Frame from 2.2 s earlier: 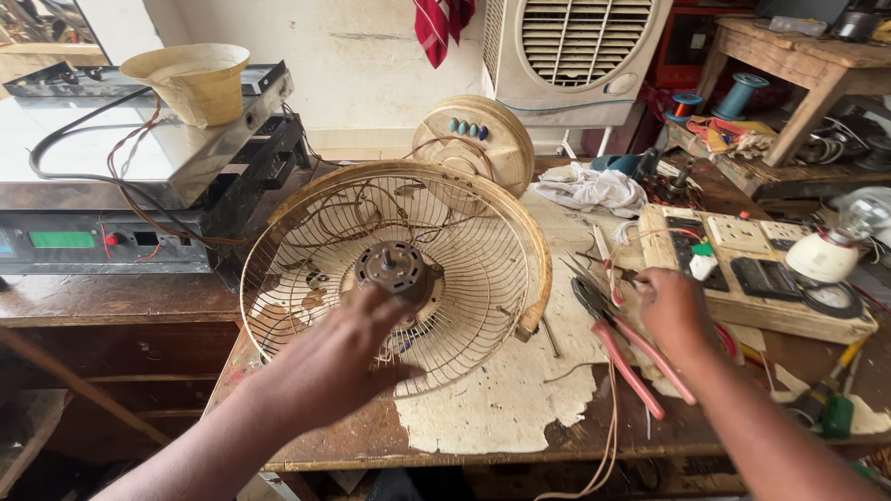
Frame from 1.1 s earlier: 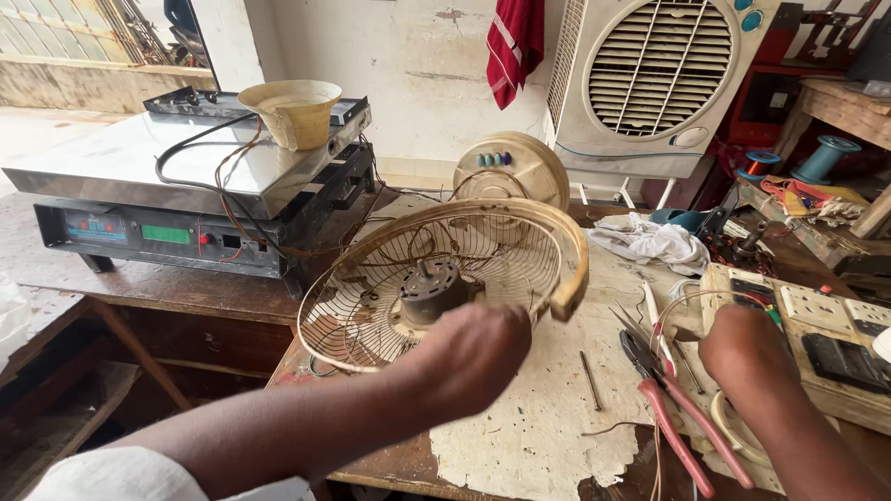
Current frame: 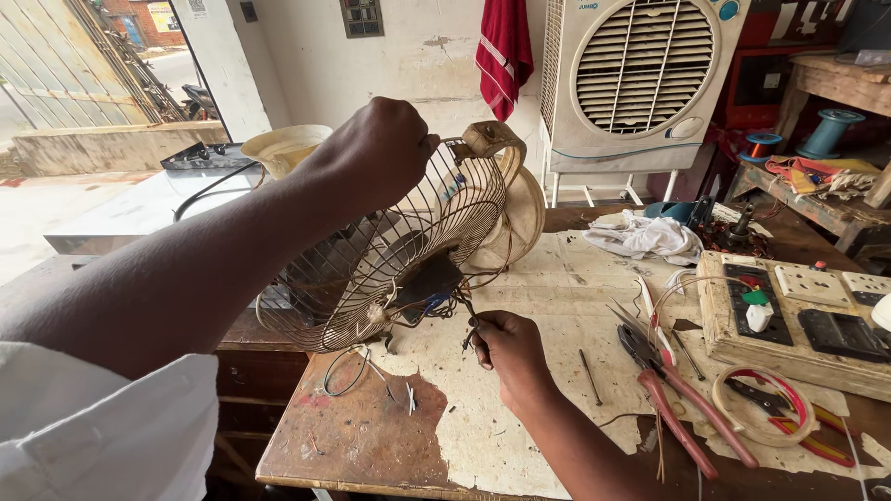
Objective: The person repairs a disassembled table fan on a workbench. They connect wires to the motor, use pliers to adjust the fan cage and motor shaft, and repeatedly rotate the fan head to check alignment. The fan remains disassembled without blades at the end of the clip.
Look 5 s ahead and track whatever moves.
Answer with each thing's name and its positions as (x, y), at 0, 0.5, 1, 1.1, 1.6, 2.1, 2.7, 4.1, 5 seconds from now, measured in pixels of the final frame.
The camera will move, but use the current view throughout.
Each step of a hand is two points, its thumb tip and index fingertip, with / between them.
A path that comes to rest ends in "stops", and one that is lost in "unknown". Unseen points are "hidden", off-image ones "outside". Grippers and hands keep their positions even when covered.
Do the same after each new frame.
table fan without blades: (411, 257) (412, 260) (408, 265) (407, 272) (471, 278) (484, 276) (442, 321) (452, 323) (462, 328)
long metal bolt: (471, 310) (474, 310) (469, 316) (468, 319) (466, 340) hidden hidden hidden hidden
left hand: (440, 138)/(406, 174) (445, 155)/(408, 182) (447, 169)/(412, 197) (446, 178)/(416, 204) (428, 289)/(427, 296) (440, 347)/(439, 349) (448, 419)/(435, 413) (415, 449)/(403, 379) (498, 367)/(486, 363)
right hand: (478, 323)/(469, 325) (487, 331)/(479, 333) (486, 342)/(479, 342) (484, 340)/(477, 342) (475, 354)/(467, 358) (481, 366)/(478, 374) (456, 369)/(462, 356) (607, 322)/(597, 310) (619, 354)/(516, 323)

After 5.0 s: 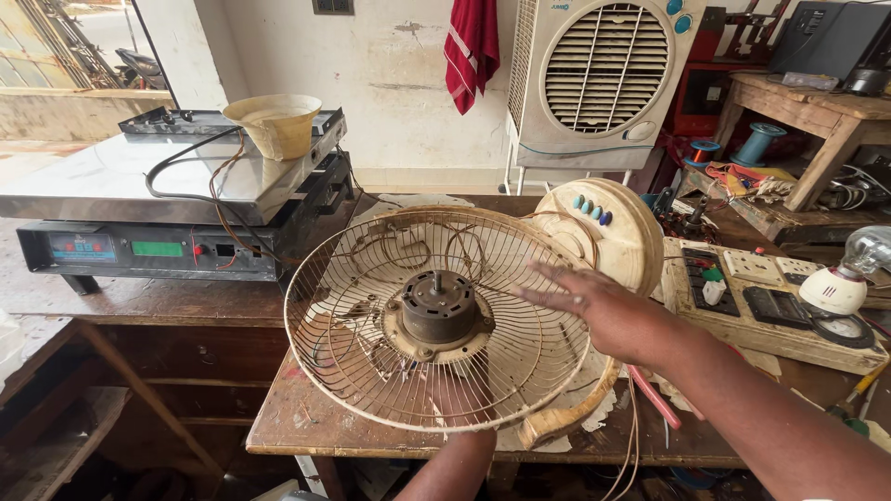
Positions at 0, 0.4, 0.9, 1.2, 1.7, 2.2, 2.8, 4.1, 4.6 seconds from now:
table fan without blades: (452, 303) (449, 307) (439, 311) (437, 306) (444, 313) (466, 244) (512, 214) (462, 195) (463, 203)
left hand: (488, 339)/(474, 338) (464, 345)/(461, 343) (446, 347)/(450, 344) (438, 349)/(445, 342) (427, 346)/(439, 335) (391, 270)/(446, 286) (430, 219)/(422, 173) (388, 208)/(384, 222) (380, 213)/(382, 215)
right hand: (609, 319)/(516, 292) (560, 322)/(550, 322) (429, 359)/(446, 276) (408, 348)/(452, 294) (420, 349)/(456, 294) (483, 238)/(472, 202) (543, 187)/(522, 182) (480, 150)/(464, 156) (478, 158)/(465, 159)

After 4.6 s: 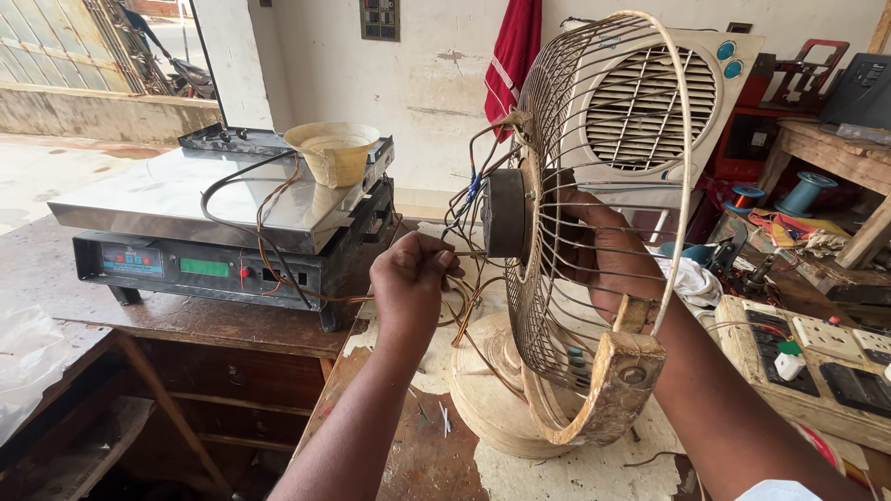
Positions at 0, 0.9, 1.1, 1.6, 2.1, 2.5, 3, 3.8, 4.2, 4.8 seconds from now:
table fan without blades: (543, 248) (543, 244) (545, 238) (541, 245) (545, 239) (540, 239) (539, 242) (513, 222) (506, 222) (480, 226)
left hand: (449, 249)/(452, 252) (450, 242)/(457, 248) (450, 242)/(457, 254) (448, 237)/(457, 263) (465, 227)/(468, 265) (478, 234)/(485, 279) (503, 259)/(497, 256) (475, 244)/(466, 236) (450, 255)/(446, 250) (415, 247)/(431, 241)
right hand: (565, 201)/(550, 200) (564, 192)/(551, 182) (568, 190)/(555, 185) (564, 182)/(550, 188) (572, 194)/(563, 207) (563, 192)/(545, 192) (571, 193)/(555, 183) (541, 295)/(559, 215) (523, 294)/(560, 220) (597, 298)/(608, 239)

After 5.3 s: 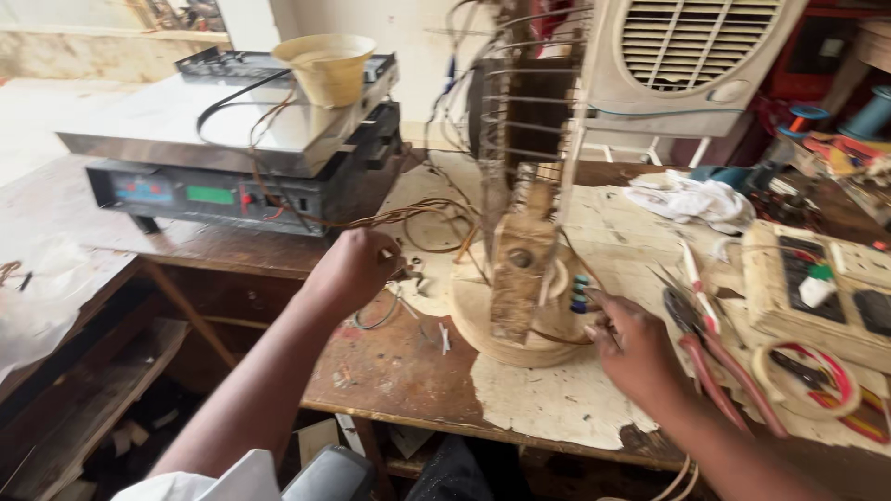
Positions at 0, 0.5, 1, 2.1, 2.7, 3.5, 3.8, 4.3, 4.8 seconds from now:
table fan without blades: (526, 174) (524, 168) (513, 152) (508, 153) (492, 141) (497, 117) stops
left hand: (398, 260)/(395, 256) (289, 277)/(294, 273) (286, 237)/(287, 225) (379, 245)/(376, 245) (381, 233)/(384, 232) (525, 244)/(522, 214) (593, 239)/(616, 206) (594, 238)/(619, 209) (591, 253)/(605, 230)
right hand: (597, 329)/(593, 289) (489, 364)/(506, 314) (497, 341)/(515, 299) (486, 339)/(504, 305) (481, 336)/(491, 287) (549, 267)/(550, 245) (623, 212)/(593, 233) (631, 214)/(597, 215) (633, 218)/(605, 223)

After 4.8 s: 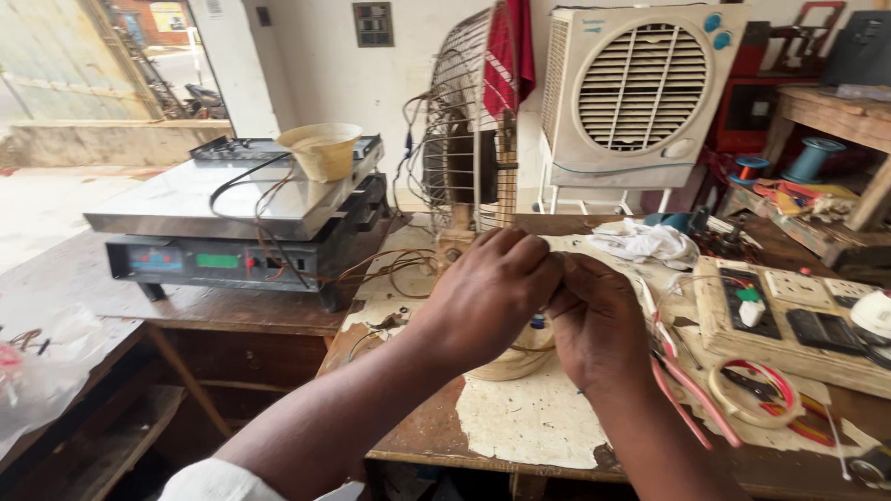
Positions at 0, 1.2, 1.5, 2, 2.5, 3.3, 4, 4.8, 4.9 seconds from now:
table fan without blades: (471, 188) (451, 192) (446, 193) (450, 189) (454, 190) (460, 190) (459, 194) (440, 188) (440, 188)
left hand: (542, 288)/(550, 269) (431, 259)/(380, 179) (433, 259)/(375, 175) (428, 275)/(377, 186) (434, 273)/(378, 186) (430, 276)/(373, 183) (410, 250)/(366, 174) (510, 324)/(504, 260) (528, 333)/(512, 268)
right hand: (574, 260)/(554, 265) (487, 209)/(483, 211) (491, 203)/(488, 207) (500, 207)/(487, 200) (496, 205)/(495, 211) (491, 197)/(479, 210) (566, 248)/(563, 264) (659, 416)/(681, 373) (665, 415)/(675, 364)

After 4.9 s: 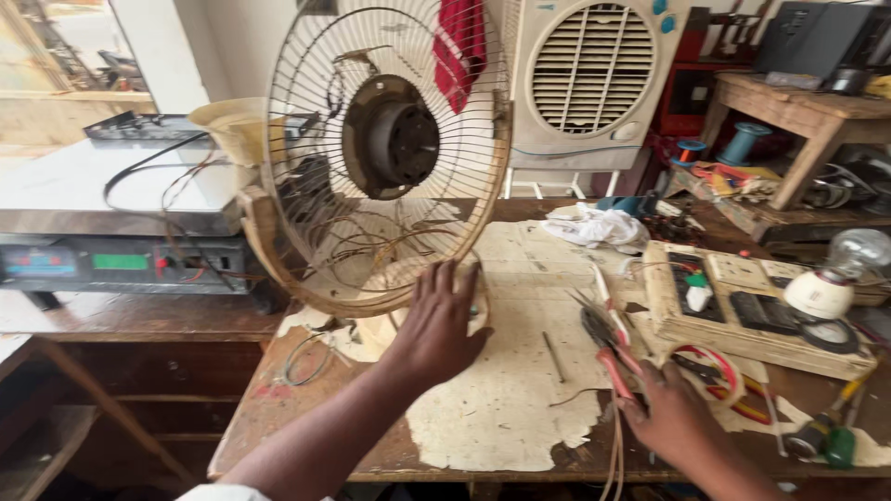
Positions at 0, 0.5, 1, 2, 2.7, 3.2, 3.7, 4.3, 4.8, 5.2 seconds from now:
table fan without blades: (390, 174) (390, 174) (390, 174) (388, 161) (393, 162) (394, 162) (396, 168) (396, 157) (396, 169) (396, 170)
red-handled pliers: (615, 356) (615, 356) (615, 356) (611, 349) (661, 292) (611, 277) (506, 239) (470, 195) stops
left hand: (487, 328)/(470, 257) (488, 325)/(459, 260) (491, 329)/(464, 255) (454, 234)/(402, 167) (451, 261)/(413, 172) (413, 252)/(437, 187) (416, 256)/(427, 190) (464, 313)/(434, 257) (474, 333)/(448, 269) (471, 347)/(449, 273)
right hand: (621, 402)/(632, 349) (732, 269)/(745, 238) (716, 243)/(687, 259) (617, 389)/(629, 353) (671, 336)/(681, 335) (594, 305)/(596, 278) (545, 293)/(515, 244) (527, 252)/(505, 217) (531, 262)/(507, 206) (520, 252)/(505, 208)

